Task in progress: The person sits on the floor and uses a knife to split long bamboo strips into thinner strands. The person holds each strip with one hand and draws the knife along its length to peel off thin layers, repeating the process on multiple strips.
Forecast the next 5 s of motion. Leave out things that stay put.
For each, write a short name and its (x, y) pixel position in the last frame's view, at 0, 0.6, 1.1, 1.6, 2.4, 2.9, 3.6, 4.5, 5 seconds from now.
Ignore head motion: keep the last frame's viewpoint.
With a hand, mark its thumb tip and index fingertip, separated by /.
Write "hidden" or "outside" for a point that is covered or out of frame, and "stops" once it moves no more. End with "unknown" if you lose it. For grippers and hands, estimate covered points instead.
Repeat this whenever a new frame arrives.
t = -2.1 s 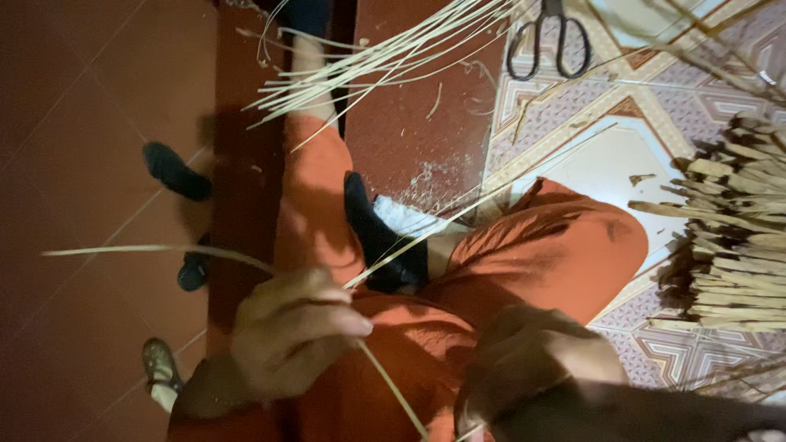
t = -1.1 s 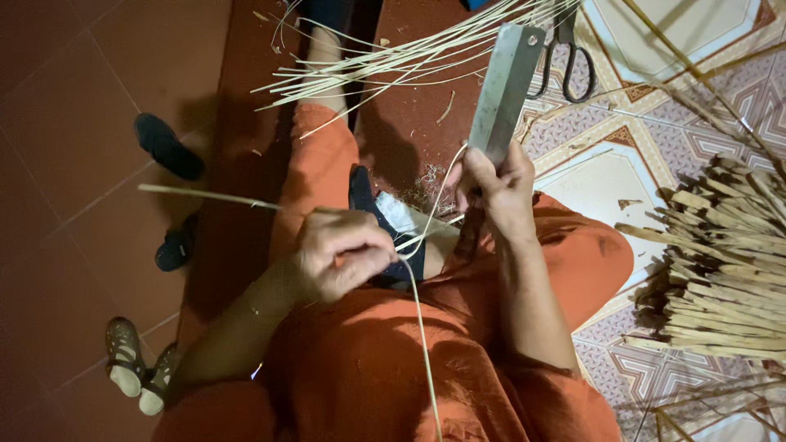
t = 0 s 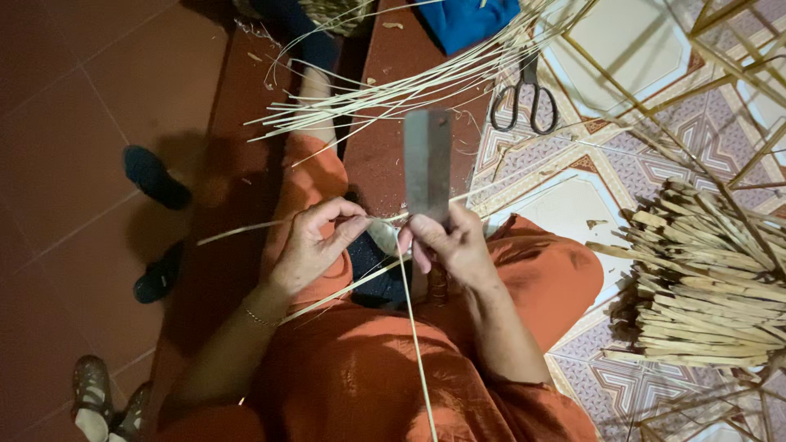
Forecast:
cleaver knife with wooden handle: (429, 196) (437, 163) (453, 159) (460, 161) (404, 291) (324, 339) (476, 153) (472, 148) (493, 144)
thin bamboo strip: (378, 219) (387, 196) (399, 182) (391, 163) (345, 349) (366, 402) (420, 249) (427, 202) (451, 163)
left hand: (367, 222)/(366, 218) (373, 204)/(377, 203) (379, 198)/(384, 196) (372, 174)/(374, 169) (363, 312)/(372, 300) (340, 290)/(341, 277) (384, 254)/(376, 248) (381, 205)/(386, 202) (392, 213)/(400, 201)
right hand: (416, 217)/(411, 222) (425, 168)/(422, 168) (441, 157)/(437, 155) (451, 162)/(435, 164) (430, 360)/(394, 358) (437, 399)/(408, 390) (450, 186)/(445, 179) (456, 148)/(453, 145) (478, 144)/(476, 141)

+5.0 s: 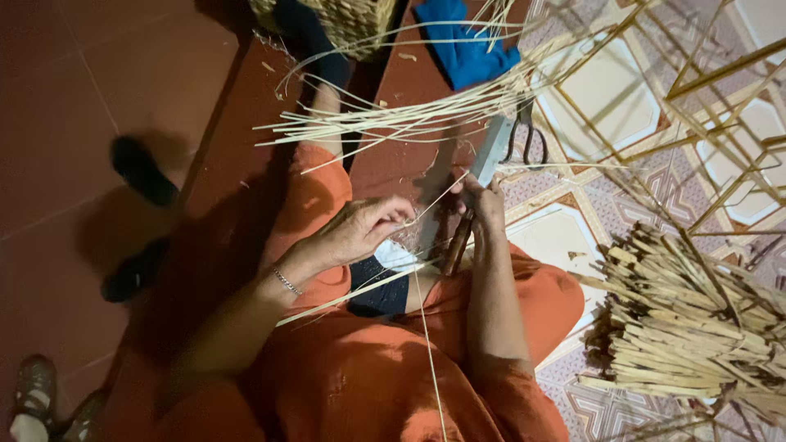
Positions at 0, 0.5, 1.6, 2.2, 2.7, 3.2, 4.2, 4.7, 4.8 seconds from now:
cleaver knife with wooden handle: (481, 178) (484, 184) (487, 185) (493, 192) (458, 201) (424, 208) (354, 239) stops
thin bamboo strip: (450, 189) (453, 190) (467, 189) (445, 176) (406, 132) (390, 162) (371, 187) (375, 195) (376, 195)
left hand: (400, 225)/(409, 215) (393, 235)/(400, 231) (415, 239)/(419, 235) (347, 221)/(354, 218) (356, 209)/(360, 206) (356, 216)/(359, 207) (289, 273)/(294, 271) (270, 289)/(276, 287) (271, 290)/(278, 288)
right hand: (469, 177)/(468, 175) (473, 178)/(470, 175) (472, 177)/(470, 177) (492, 174)/(476, 179) (479, 179)/(439, 183) (421, 212)/(419, 208) (359, 231)/(348, 213) (363, 231)/(356, 215) (362, 232)/(355, 215)

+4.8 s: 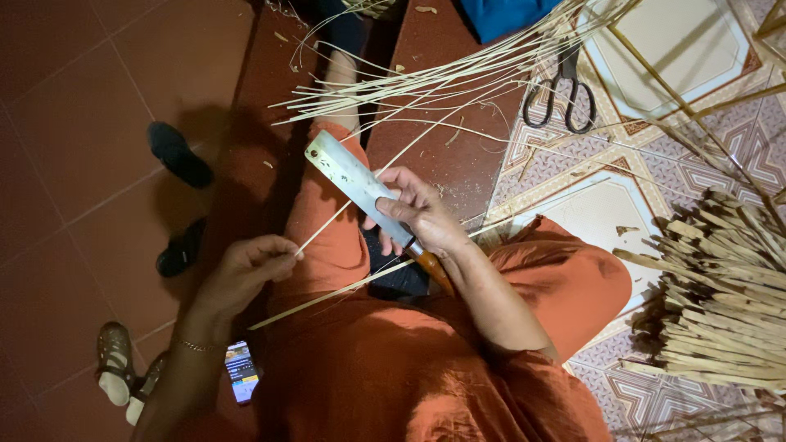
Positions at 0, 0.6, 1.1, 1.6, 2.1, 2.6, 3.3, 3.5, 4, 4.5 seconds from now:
cleaver knife with wooden handle: (376, 206) (356, 222) (375, 201) (397, 183) (380, 193) (396, 182) (399, 192) (388, 196) (407, 184) (433, 175)
thin bamboo strip: (395, 160) (403, 155) (403, 164) (392, 180) (409, 162) (427, 155) (420, 147) (429, 141) (441, 146) (436, 160)
left hand: (292, 260)/(299, 258) (332, 229)/(337, 226) (325, 245)/(330, 245) (290, 264)/(295, 267) (320, 244)/(324, 230) (336, 220)/(343, 222) (309, 227)/(314, 228) (320, 221)/(327, 217) (326, 216)/(330, 215) (308, 224)/(310, 224)
right hand: (379, 201)/(372, 183) (361, 218)/(358, 203) (379, 200)/(380, 188) (404, 182)/(407, 171) (385, 191)/(389, 185) (406, 182)/(410, 174) (400, 185)/(394, 159) (393, 190)/(390, 174) (411, 182)/(412, 168) (440, 175)/(442, 161)

